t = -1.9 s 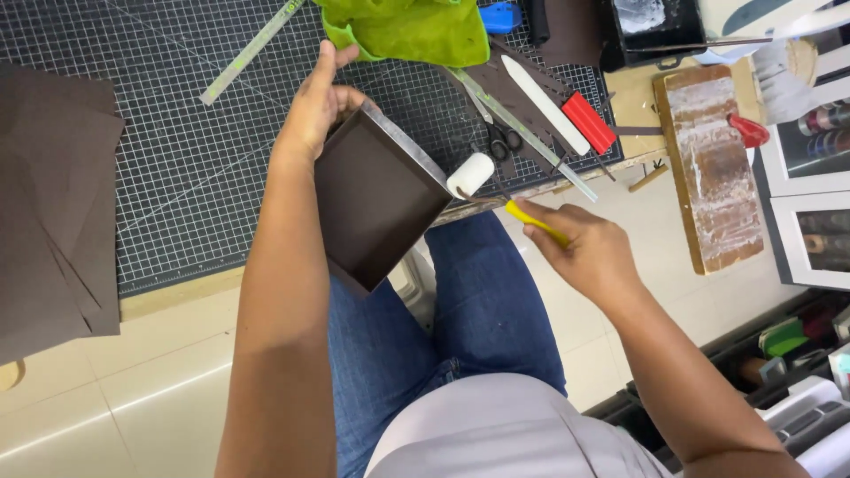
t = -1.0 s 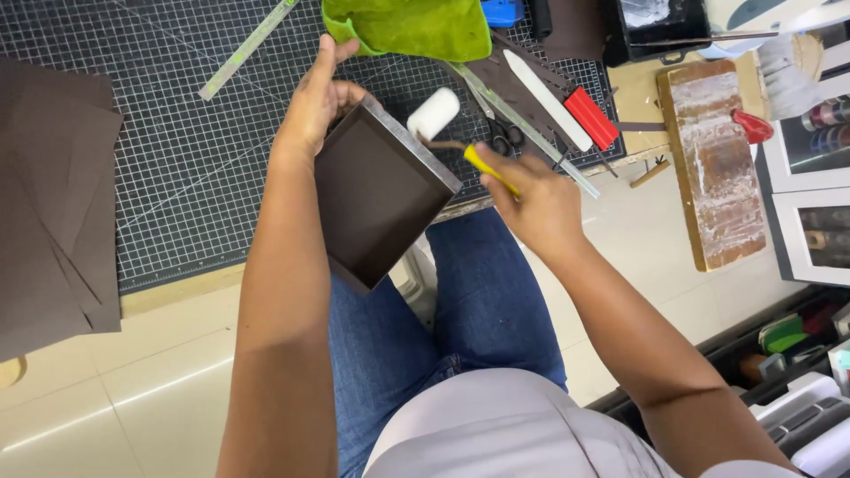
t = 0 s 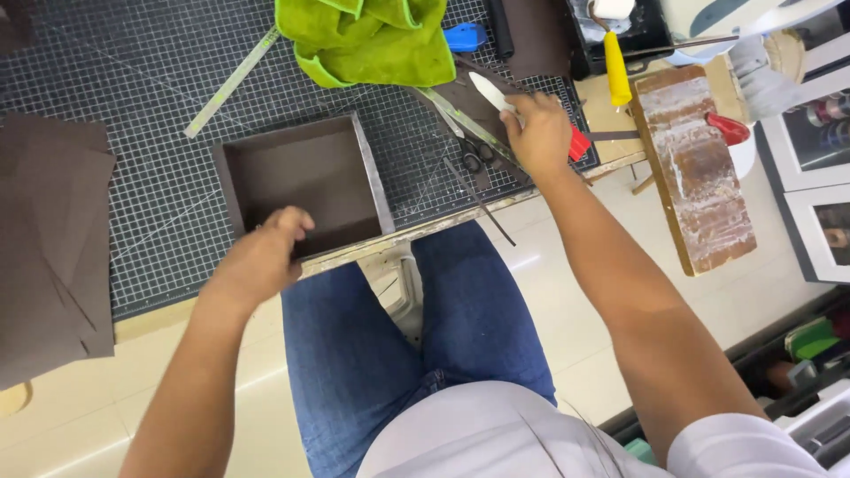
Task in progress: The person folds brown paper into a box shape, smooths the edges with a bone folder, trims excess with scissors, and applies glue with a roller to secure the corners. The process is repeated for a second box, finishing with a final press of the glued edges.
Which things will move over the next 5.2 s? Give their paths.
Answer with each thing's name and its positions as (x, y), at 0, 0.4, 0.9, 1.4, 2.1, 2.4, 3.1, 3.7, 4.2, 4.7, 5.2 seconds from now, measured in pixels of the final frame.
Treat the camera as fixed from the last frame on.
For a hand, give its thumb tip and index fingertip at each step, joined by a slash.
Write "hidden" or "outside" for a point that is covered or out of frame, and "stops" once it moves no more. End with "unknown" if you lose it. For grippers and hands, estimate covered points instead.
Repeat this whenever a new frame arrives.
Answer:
white bone folder: (509, 112) (516, 116) (444, 194) (437, 159) (475, 142) (412, 47) (396, 39) (396, 42) (402, 40) (446, 116) (425, 165)
green cloth: (365, 35) (365, 35) (365, 35) (365, 35) (365, 35) (361, 18) (343, 25) (285, 40) (257, 50) (313, 65) (313, 65)
left hand: (296, 271)/(303, 228) (419, 203)/(360, 169) (379, 212)/(350, 175) (376, 194)/(353, 173) (319, 122)/(314, 119) (367, 43)/outside (271, 24)/(271, 32) (200, 57)/(194, 43) (101, 102)/(99, 69) (331, 183)/(313, 159) (384, 225)/(353, 186)
right hand: (505, 115)/(508, 102) (506, 116)/(516, 109) (435, 189)/(420, 167) (434, 152)/(424, 126) (467, 143)/(481, 110) (396, 43)/(415, 8) (392, 47)/(400, 27) (399, 51)/(395, 44) (406, 48)/(403, 35) (445, 114)/(452, 93) (411, 157)/(399, 138)

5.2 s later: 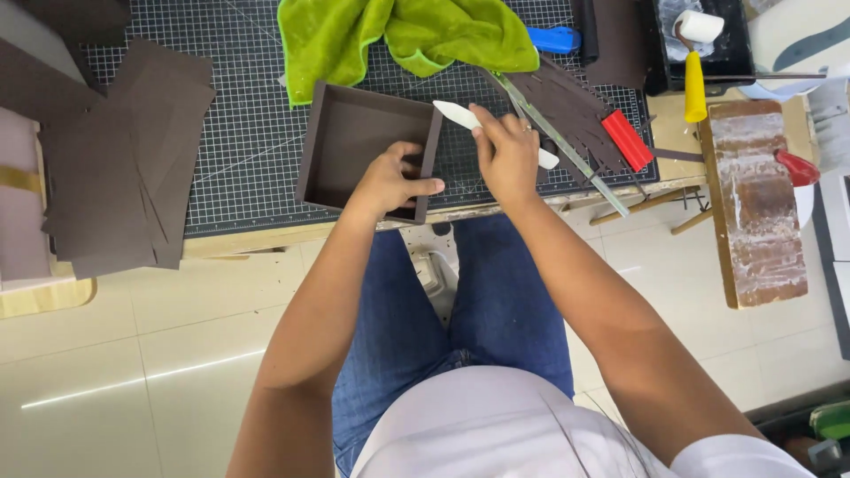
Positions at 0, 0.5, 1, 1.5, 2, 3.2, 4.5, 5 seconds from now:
brown paper-covered box: (369, 151) (372, 149) (377, 145) (386, 129) (385, 128) stops
white bone folder: (495, 134) (482, 210) (515, 183) (545, 147) (555, 153) stops
left hand: (442, 187)/(417, 149) (446, 169)/(426, 149) (445, 192)/(436, 168) (405, 198)/(419, 177) (438, 189)/(434, 187) (435, 176)/(424, 184) (402, 191)/(395, 183) (389, 197)/(382, 187)
right hand: (478, 130)/(472, 110) (464, 212)/(455, 195) (509, 187)/(511, 164) (531, 147)/(540, 126) (478, 176)/(470, 171) (450, 169)/(437, 174) (409, 183)/(399, 182) (397, 188)/(388, 191)

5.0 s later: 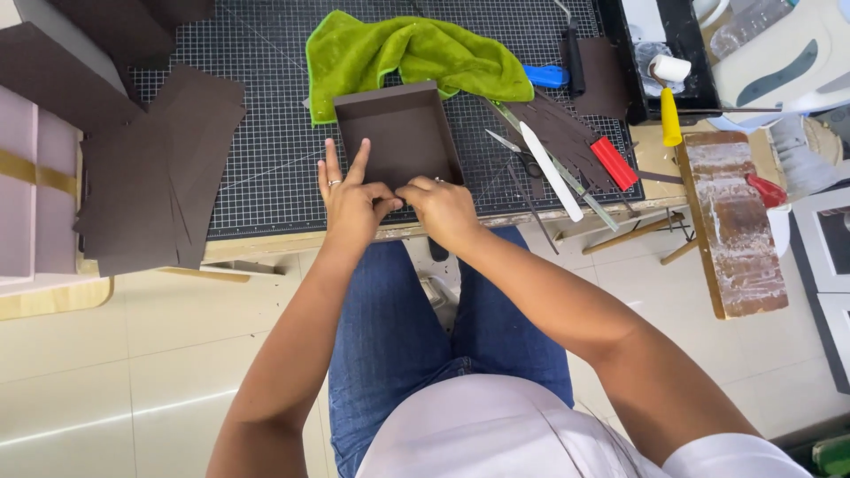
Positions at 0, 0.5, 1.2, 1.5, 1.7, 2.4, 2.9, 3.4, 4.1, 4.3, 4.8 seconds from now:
white bone folder: (551, 171) (551, 171) (551, 171) (551, 171) (551, 171) (551, 171) (551, 171) (551, 171) (563, 149) (509, 169) (423, 228)
left hand: (402, 205)/(396, 196) (388, 206)/(382, 198) (378, 210)/(371, 202) (375, 209)/(367, 203) (375, 208)/(368, 199) (375, 207)/(367, 200) (374, 208)/(365, 202) (377, 204)/(364, 201) (425, 201)/(413, 207) (386, 172)/(408, 179) (378, 164)/(405, 182)
right hand: (411, 195)/(402, 198) (392, 203)/(386, 199) (389, 204)/(380, 207) (389, 202)/(380, 207) (389, 203)/(379, 205) (429, 209)/(411, 190) (461, 183)/(452, 180) (464, 182)/(437, 166) (569, 153)/(573, 156) (515, 178)/(517, 173) (448, 259)/(430, 226)

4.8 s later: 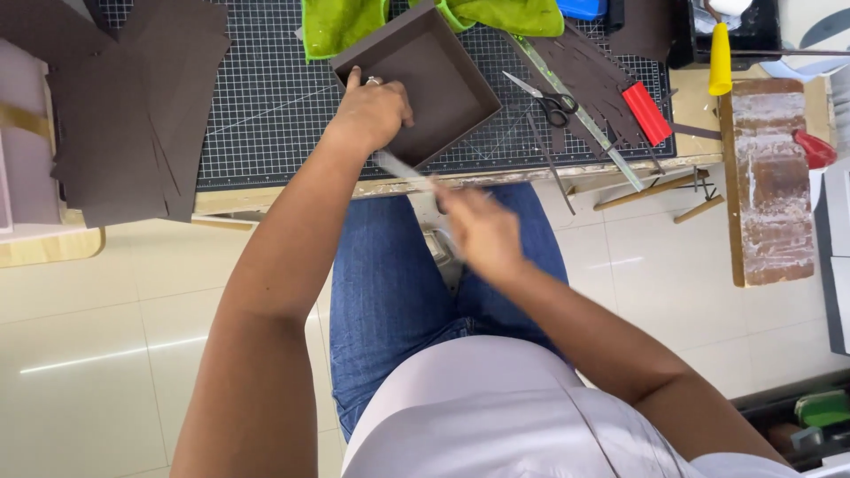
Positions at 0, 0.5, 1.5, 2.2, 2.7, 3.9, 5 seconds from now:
brown paper-covered box: (416, 85) (413, 83) (417, 90) (424, 77) (447, 71) (450, 73) (454, 76)
white bone folder: (428, 186) (493, 167) (526, 137) (492, 159) (463, 182) (482, 148) (485, 140)
left hand: (379, 109)/(409, 132) (415, 172)/(414, 150) (394, 76)/(402, 43) (403, 74)/(426, 25) (463, 101)/(483, 42) (461, 109)/(486, 45) (460, 116)/(482, 47)
right hand: (453, 220)/(435, 184) (501, 185)/(497, 151) (519, 143)/(527, 112) (488, 167)/(489, 136) (464, 189)/(454, 162) (487, 159)/(483, 130) (484, 143)/(481, 118)

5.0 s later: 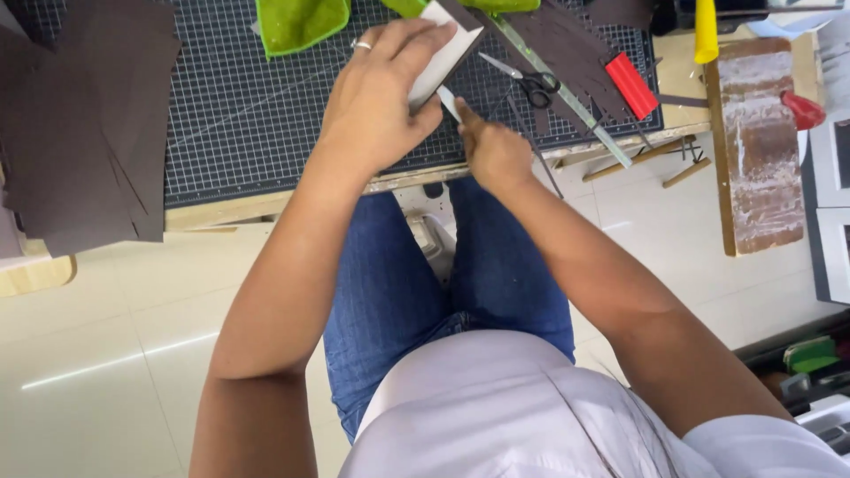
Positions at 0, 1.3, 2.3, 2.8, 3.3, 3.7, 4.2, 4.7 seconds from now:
white bone folder: (465, 123) (433, 180) (457, 131) (461, 130) (436, 171) (437, 170) (462, 122) (432, 169)
right hand: (464, 127)/(459, 99) (438, 190)/(426, 160) (454, 148)/(454, 140) (466, 130)/(459, 109) (437, 181)/(426, 144) (438, 176)/(421, 152) (464, 126)/(454, 105) (428, 177)/(418, 147)

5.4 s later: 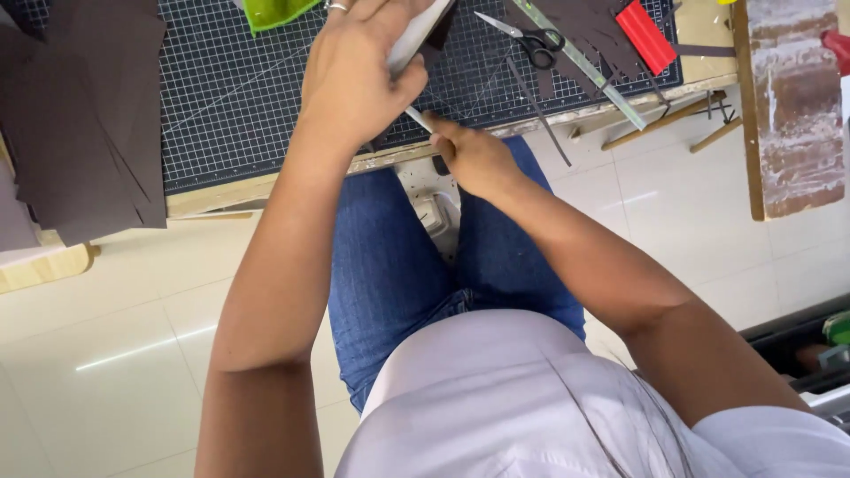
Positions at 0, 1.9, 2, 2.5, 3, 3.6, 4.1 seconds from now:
brown paper-covered box: (401, 37) hidden (412, 54) stops
white bone folder: (440, 137) (418, 148) (441, 123) (421, 157) (429, 158) (419, 162) (417, 144)
right hand: (440, 138)/(426, 113) (421, 150)/(406, 129) (435, 132)/(427, 102) (426, 157)/(410, 124) (428, 160)/(402, 134) (421, 162)/(395, 134) (417, 160)/(395, 128)

